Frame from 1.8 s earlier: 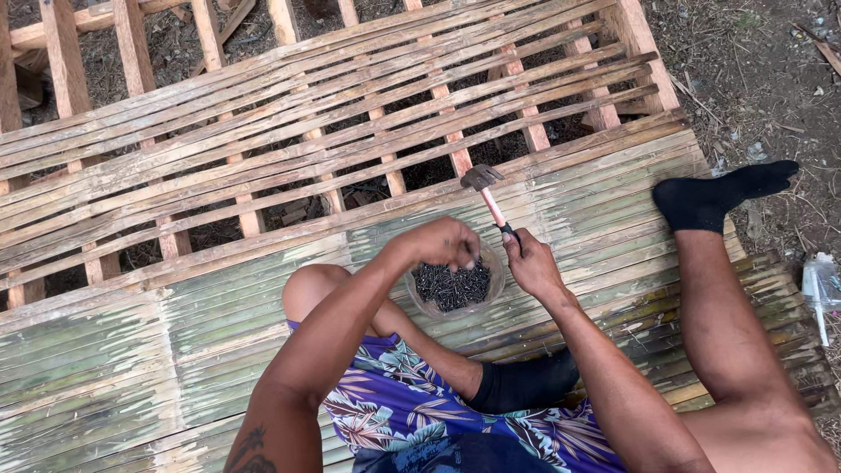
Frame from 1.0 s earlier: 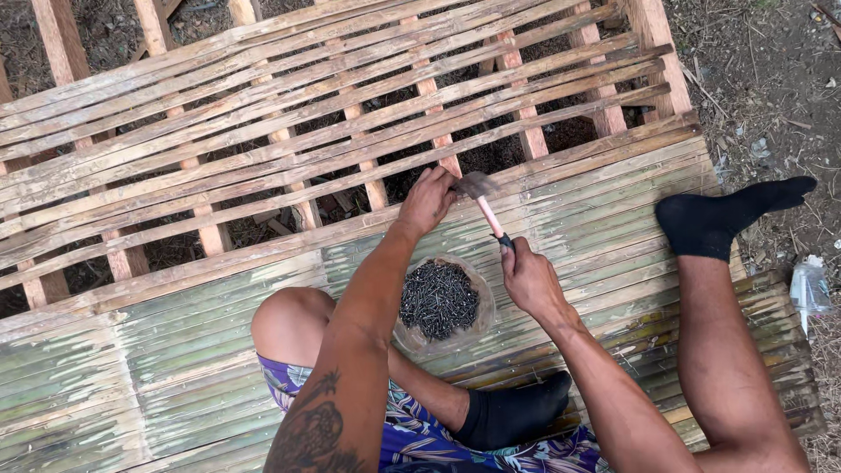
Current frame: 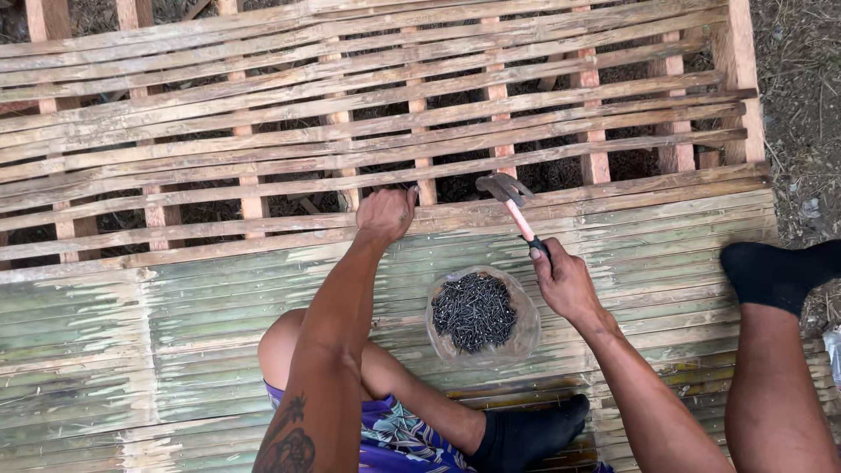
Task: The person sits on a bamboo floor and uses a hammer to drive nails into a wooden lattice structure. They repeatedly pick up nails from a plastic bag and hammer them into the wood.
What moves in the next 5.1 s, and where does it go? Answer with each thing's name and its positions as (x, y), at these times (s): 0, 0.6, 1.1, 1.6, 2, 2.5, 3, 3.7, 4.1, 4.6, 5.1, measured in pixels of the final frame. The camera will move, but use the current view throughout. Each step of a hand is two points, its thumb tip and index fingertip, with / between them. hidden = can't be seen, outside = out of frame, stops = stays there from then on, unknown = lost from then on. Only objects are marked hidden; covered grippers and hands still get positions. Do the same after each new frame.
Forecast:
claw hammer with pink and black handle: (518, 218) (588, 263) (533, 230) (536, 221) (502, 241) (485, 242) (475, 206) (463, 214) (462, 204) (506, 189) (522, 233)
left hand: (415, 189)/(403, 213) (484, 179)/(471, 181) (475, 192)/(473, 189) (508, 285)/(505, 279) (469, 296)/(471, 291) (419, 214)/(429, 200) (410, 187)/(414, 178) (424, 202)/(423, 192) (423, 205)/(424, 197) (404, 199)/(418, 178) (398, 203)/(414, 168)
right hand: (535, 253)/(541, 255) (577, 280)/(577, 255) (544, 262)/(552, 266) (546, 248)/(553, 255) (522, 266)/(530, 270) (501, 273)/(510, 270) (495, 231)/(506, 228) (488, 246)/(497, 249) (487, 236)/(496, 239) (506, 229)/(503, 233) (502, 232)/(500, 228)

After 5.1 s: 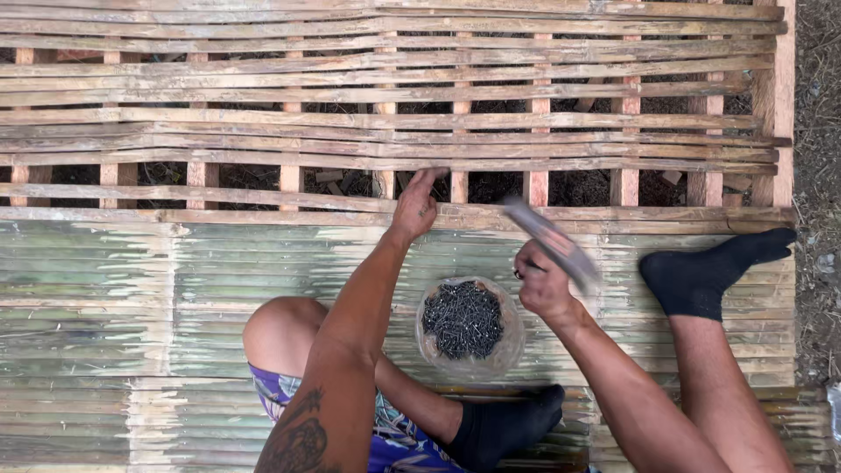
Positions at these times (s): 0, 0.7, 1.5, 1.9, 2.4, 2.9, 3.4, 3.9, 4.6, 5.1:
claw hammer with pink and black handle: (543, 250) (498, 212) (445, 192) (419, 175) (407, 177) (438, 134) (423, 183) (471, 188) (441, 203) (443, 203)
long pale bamboo slat: (460, 210) (462, 198) (462, 198) (455, 195) (451, 195) (447, 194) (451, 201) stops
left hand: (422, 201)/(442, 169) (490, 288)/(488, 287) (369, 186)/(372, 175) (380, 181)/(377, 175) (376, 183)/(373, 176) (362, 186)/(358, 182) (366, 190)/(361, 185) (471, 296)/(471, 295) stops
right hand: (523, 245)/(522, 241) (512, 244)/(522, 251) (467, 219)/(480, 220) (440, 199)/(448, 201) (434, 202)/(448, 208) (450, 185)/(448, 189) (447, 208)/(454, 209) (482, 216)/(490, 232) (456, 233)/(468, 237) (460, 237)/(472, 241)

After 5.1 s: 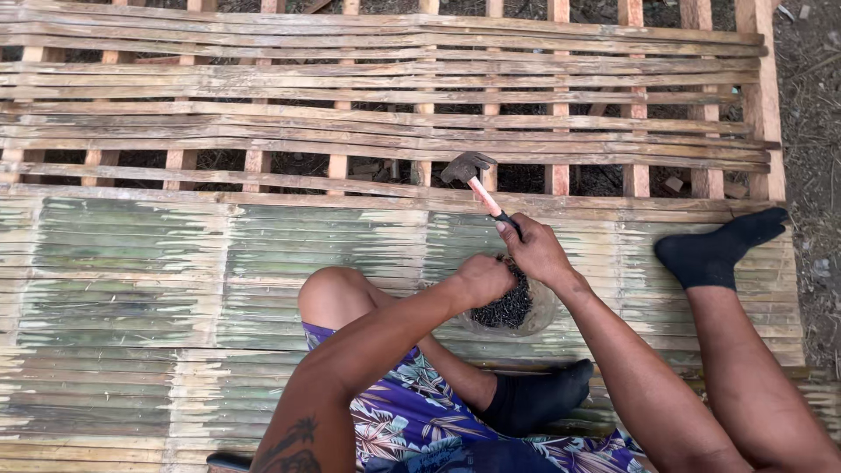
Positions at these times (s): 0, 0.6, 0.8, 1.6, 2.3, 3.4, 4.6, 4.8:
claw hammer with pink and black handle: (484, 194) (416, 178) (392, 170) (346, 150) (379, 170) (403, 182) (499, 204) (487, 209)
left hand: (497, 287)/(497, 289) (339, 171)/(348, 160) (312, 166)/(315, 158) (331, 167)/(331, 161) (313, 174)/(307, 177) (311, 171)/(306, 180) (491, 295)/(489, 295) (490, 296)/(486, 296)
right hand: (500, 226)/(509, 233) (429, 210)/(442, 224) (402, 204)/(420, 216) (360, 182)/(369, 179) (392, 202)/(402, 206) (389, 204)/(392, 190) (512, 240)/(521, 250) (500, 240)/(509, 246)

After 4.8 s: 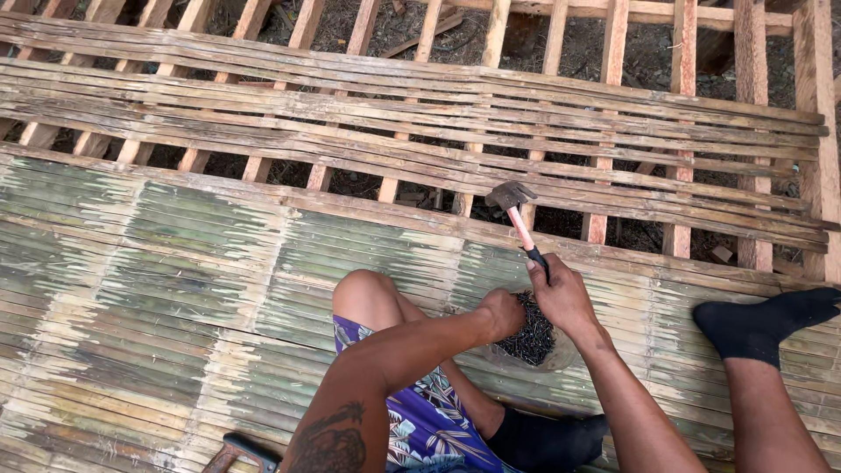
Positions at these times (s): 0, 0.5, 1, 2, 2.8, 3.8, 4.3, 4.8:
claw hammer with pink and black handle: (519, 226) (463, 217) (376, 190) (317, 165) (344, 183) (463, 197) (422, 192) (329, 158)
left hand: (511, 321)/(506, 321) (480, 322)/(490, 311) (295, 183)/(294, 175) (276, 176)/(264, 165) (277, 184)/(250, 168) (472, 313)/(472, 311) (460, 280)/(455, 275) (216, 175)/(213, 163)
right hand: (529, 259)/(538, 267) (477, 250)/(486, 257) (390, 217)/(405, 225) (337, 188)/(343, 194) (321, 175)/(328, 177) (476, 228)/(487, 235) (439, 221)/(449, 226) (329, 183)/(326, 163)

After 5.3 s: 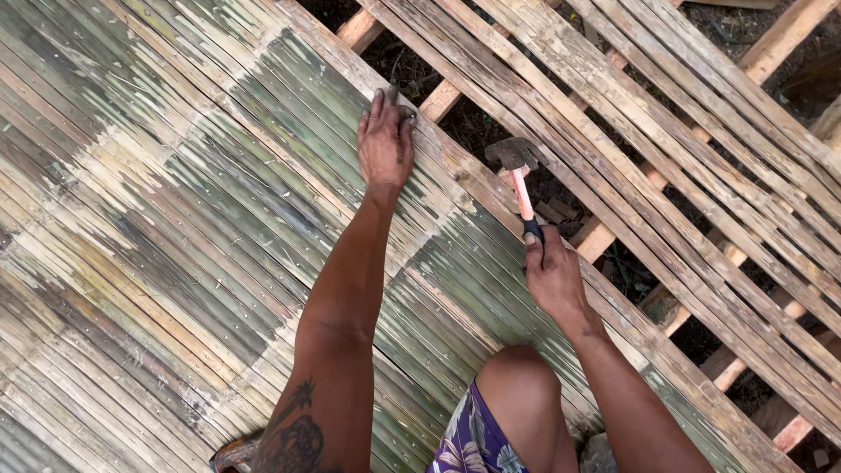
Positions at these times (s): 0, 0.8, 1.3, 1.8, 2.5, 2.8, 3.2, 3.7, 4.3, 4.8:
claw hammer with pink and black handle: (522, 191) (455, 132) (334, 63) (443, 110) (458, 125) (449, 150) (499, 153) (640, 303) (679, 373) (652, 291)
left hand: (415, 118)/(412, 116) (410, 125)/(419, 122) (415, 146)/(399, 110) (406, 131)/(399, 94) (401, 128)/(399, 90) (400, 125)/(398, 86) (397, 126)/(396, 85) (588, 379)/(592, 380) (594, 438)/(595, 432) (588, 331)/(591, 337)
right hand: (531, 239)/(532, 242) (479, 179)/(483, 185) (389, 104)/(361, 61) (468, 156)/(469, 157) (481, 175)/(493, 188) (482, 181)/(486, 185) (520, 198)/(524, 209) (652, 353)/(657, 349) (684, 422)/(676, 421) (609, 343)/(611, 349)

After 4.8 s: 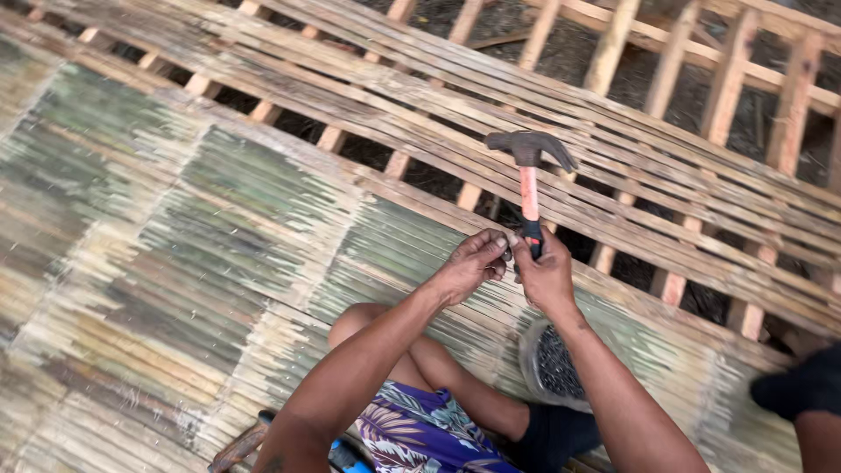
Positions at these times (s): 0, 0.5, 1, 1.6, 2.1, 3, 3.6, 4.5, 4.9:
claw hammer with pink and black handle: (530, 188) (340, 150) (255, 103) (303, 76) (283, 105) (264, 76) (261, 97) (483, 167) (667, 268)
left hand: (502, 241)/(508, 246) (237, 124)/(234, 119) (248, 117)/(238, 108) (244, 143)/(229, 111) (241, 136)/(227, 108) (234, 100)/(233, 97) (235, 132)/(202, 94) (450, 205)/(462, 197) (580, 369)/(583, 369)
right hand: (515, 240)/(520, 246) (365, 182)/(376, 175) (291, 142)/(300, 140) (285, 114)/(290, 109) (312, 143)/(320, 139) (307, 119)/(308, 115) (278, 114)/(285, 118) (495, 204)/(502, 210) (672, 316)/(672, 319)

